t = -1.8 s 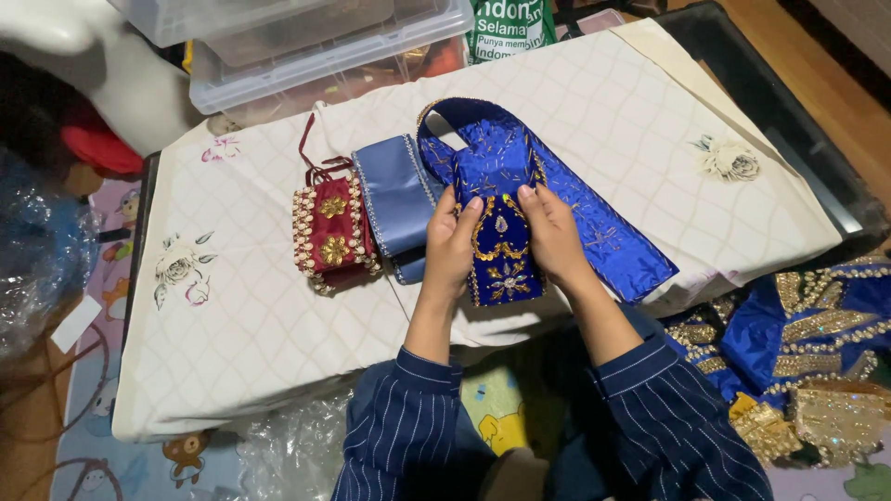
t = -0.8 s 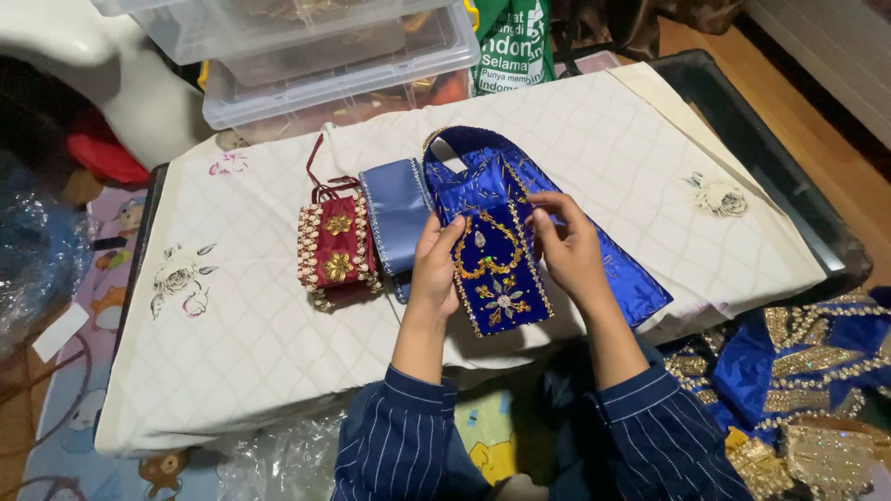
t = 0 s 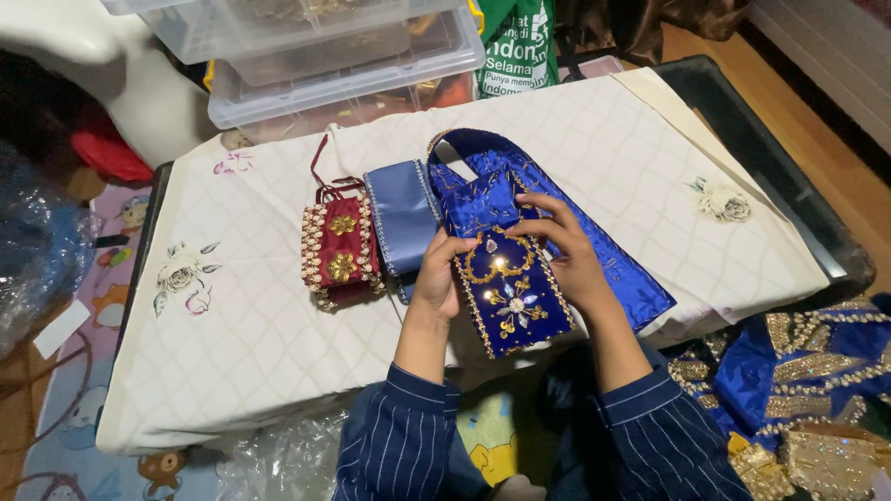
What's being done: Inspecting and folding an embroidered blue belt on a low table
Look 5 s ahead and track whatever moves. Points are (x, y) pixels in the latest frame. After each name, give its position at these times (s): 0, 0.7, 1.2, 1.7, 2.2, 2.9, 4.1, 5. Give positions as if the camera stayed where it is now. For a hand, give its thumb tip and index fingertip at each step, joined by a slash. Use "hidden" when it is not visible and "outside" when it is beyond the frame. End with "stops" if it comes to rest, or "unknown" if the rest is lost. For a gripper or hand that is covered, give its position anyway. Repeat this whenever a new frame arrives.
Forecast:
royal blue belt with gold embroidery: (501, 244) (512, 257) (507, 258) (487, 227) (482, 225) (509, 233) (510, 242) (512, 240)
left hand: (473, 242)/(472, 216) (483, 252)/(477, 219) (471, 235)/(453, 200) (404, 208)/(436, 184) (469, 206)/(429, 183) (479, 223)/(465, 202) (487, 227)/(485, 210) (509, 233)/(490, 204)
right hand: (501, 258)/(506, 232) (512, 274)/(512, 245) (512, 284)/(516, 266) (505, 257)/(521, 261) (526, 231)/(520, 223) (533, 220)/(524, 211) (532, 216)/(523, 229) (535, 210)/(525, 222)

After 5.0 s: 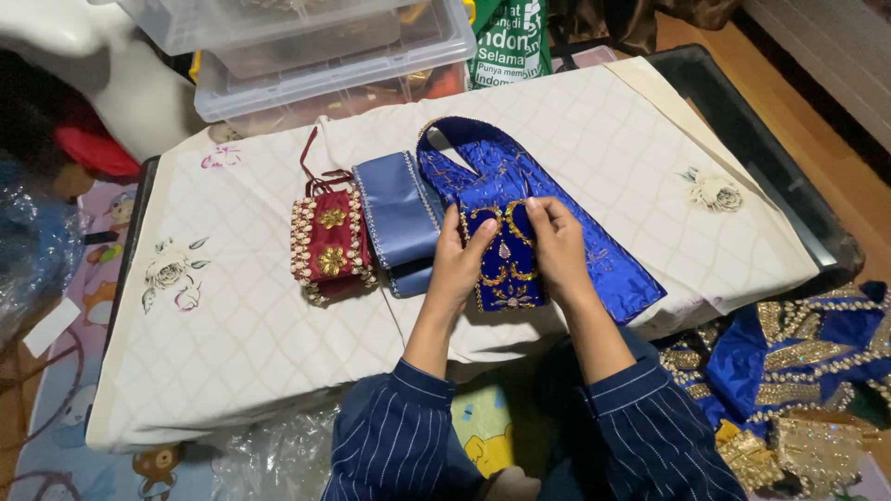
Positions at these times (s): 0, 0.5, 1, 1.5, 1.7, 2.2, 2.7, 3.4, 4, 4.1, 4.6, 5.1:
left hand: (502, 225)/(483, 195) (493, 224)/(488, 199) (482, 220)/(485, 201) (474, 222)/(484, 206) (489, 205)/(462, 203) (488, 223)/(480, 205) (453, 216)/(456, 206) (451, 221)/(467, 215) (466, 235)/(464, 216) (467, 232)/(460, 205) (437, 209)/(455, 191) (479, 213)/(457, 196)
right hand: (528, 202)/(518, 214) (532, 201)/(520, 218) (534, 204)/(519, 225) (538, 205)/(530, 203) (529, 200)/(517, 197) (525, 204)/(514, 201) (530, 228)/(515, 180) (505, 257)/(508, 233) (519, 267)/(519, 245) (514, 267)/(517, 248) (502, 250)/(513, 258) (497, 250)/(522, 266)

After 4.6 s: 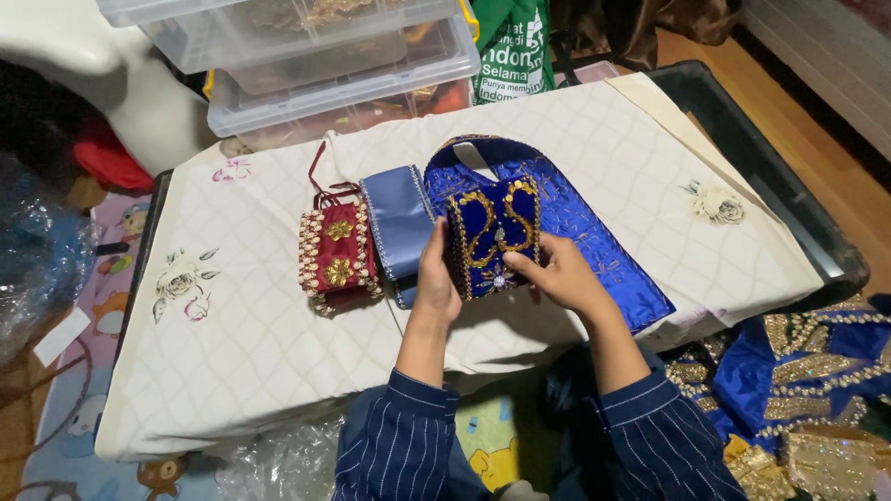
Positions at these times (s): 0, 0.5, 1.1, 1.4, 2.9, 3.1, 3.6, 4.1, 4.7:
royal blue belt with gold embroidery: (501, 230) (497, 232) (514, 239) (508, 246) (509, 254) (509, 257) (519, 243) (505, 261) (495, 261)
left hand: (444, 217)/(461, 200) (486, 221)/(464, 205) (504, 229)/(476, 208) (494, 211)/(461, 211) (483, 232)/(484, 217) (481, 233)/(484, 221) (502, 232)/(487, 238) (492, 226)/(476, 220) (465, 226)/(467, 223)
right hand: (508, 258)/(519, 266) (502, 258)/(527, 274) (531, 203)/(523, 213) (529, 215)/(514, 222) (517, 218)/(507, 216) (527, 217)/(516, 233) (550, 206)/(530, 220) (522, 231)/(503, 237) (529, 243)/(513, 206)

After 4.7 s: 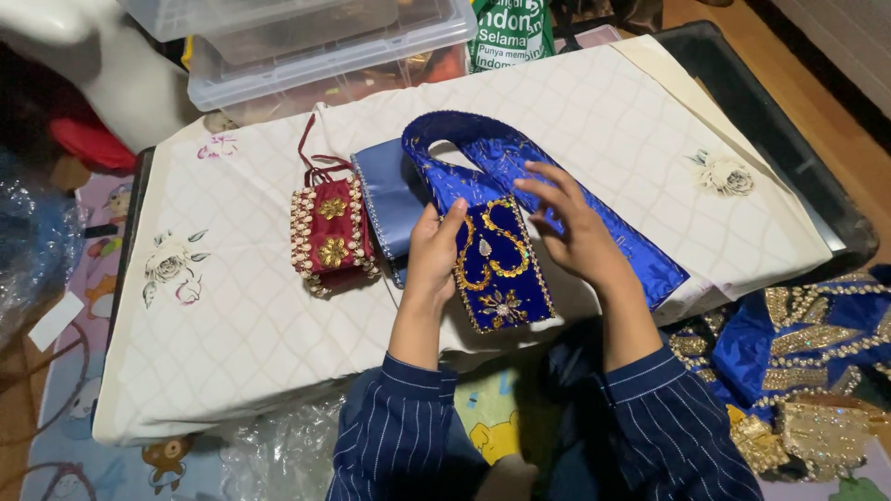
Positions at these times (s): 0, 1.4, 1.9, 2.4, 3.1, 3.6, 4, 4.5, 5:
royal blue belt with gold embroidery: (497, 239) (495, 203) (482, 203) (528, 216) (522, 215) (521, 227) (524, 248) (510, 246) (516, 230)
left hand: (465, 203)/(467, 200) (398, 198)/(451, 186) (473, 195)/(452, 189) (508, 242)/(497, 197) (504, 219)/(499, 202) (509, 222)/(519, 205) (475, 210)/(441, 173) (475, 213)/(438, 169) (504, 214)/(482, 182)
right hand: (532, 220)/(514, 180) (510, 234)/(500, 221) (506, 233)/(519, 238) (573, 175)/(533, 182) (501, 218)/(513, 208) (509, 244)/(526, 191) (515, 216)/(511, 196) (506, 209)/(501, 215) (535, 189)/(528, 192)

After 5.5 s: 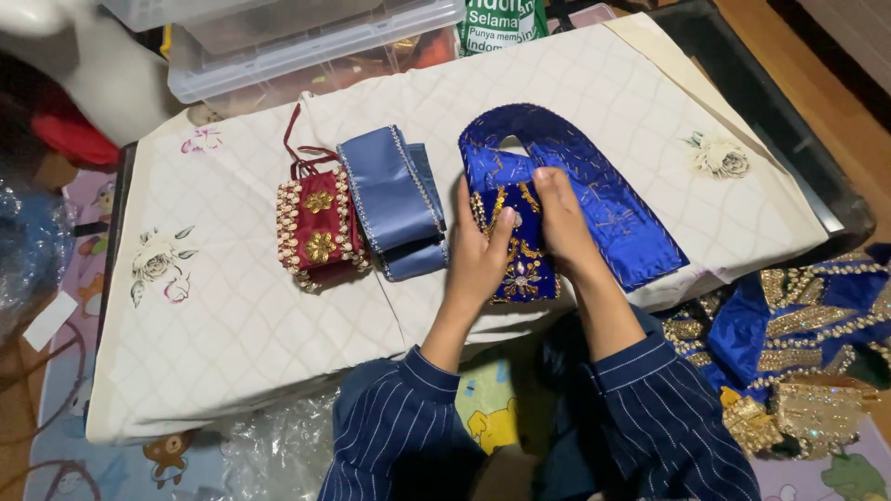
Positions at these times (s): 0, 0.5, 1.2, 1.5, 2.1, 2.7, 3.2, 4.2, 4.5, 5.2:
royal blue belt with gold embroidery: (518, 217) (511, 217) (515, 213) (512, 214) (511, 218) (505, 231) (501, 228) (545, 174) (516, 174) (495, 181)
left hand: (507, 212)/(470, 169) (486, 202)/(452, 178) (488, 204)/(461, 171) (482, 206)/(466, 168) (498, 203)/(481, 183) (472, 198)/(465, 186) (463, 196)/(469, 193) (464, 168)/(505, 171) (439, 159)/(497, 156) (474, 167)/(472, 167)
right hand: (535, 175)/(524, 182) (523, 180)/(519, 181) (529, 173)/(525, 176) (528, 178)/(527, 180) (523, 173)/(516, 185) (551, 169)/(521, 181) (505, 232)/(501, 195) (555, 223)/(541, 204) (534, 209)/(521, 191) (510, 206)/(507, 208)

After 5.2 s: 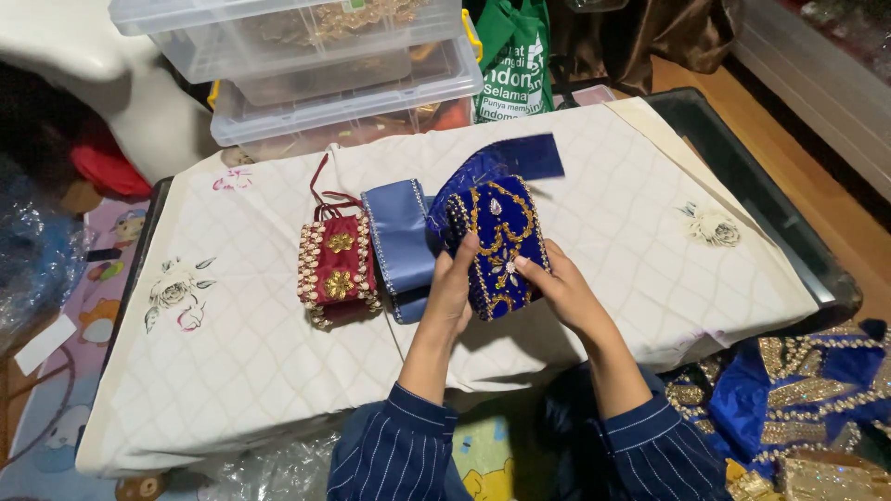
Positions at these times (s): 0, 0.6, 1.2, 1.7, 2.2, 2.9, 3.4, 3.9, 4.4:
royal blue belt with gold embroidery: (497, 239) (529, 265) (512, 270) (509, 278) (511, 281) (526, 266) (533, 256) (519, 272) (511, 276)
left hand: (479, 227)/(476, 225) (533, 274)/(504, 234) (503, 246)/(483, 234) (498, 248)/(479, 229) (498, 250)/(479, 229) (521, 250)/(507, 249) (542, 265)/(515, 270) (496, 240)/(505, 244) (492, 245)/(487, 231)
right hand: (510, 262)/(507, 264) (564, 217)/(542, 228) (529, 232)/(519, 238) (520, 244)/(506, 245) (526, 237)/(520, 247) (556, 220)/(544, 234) (567, 207)/(558, 207) (533, 242)/(524, 253) (532, 240)/(516, 247)

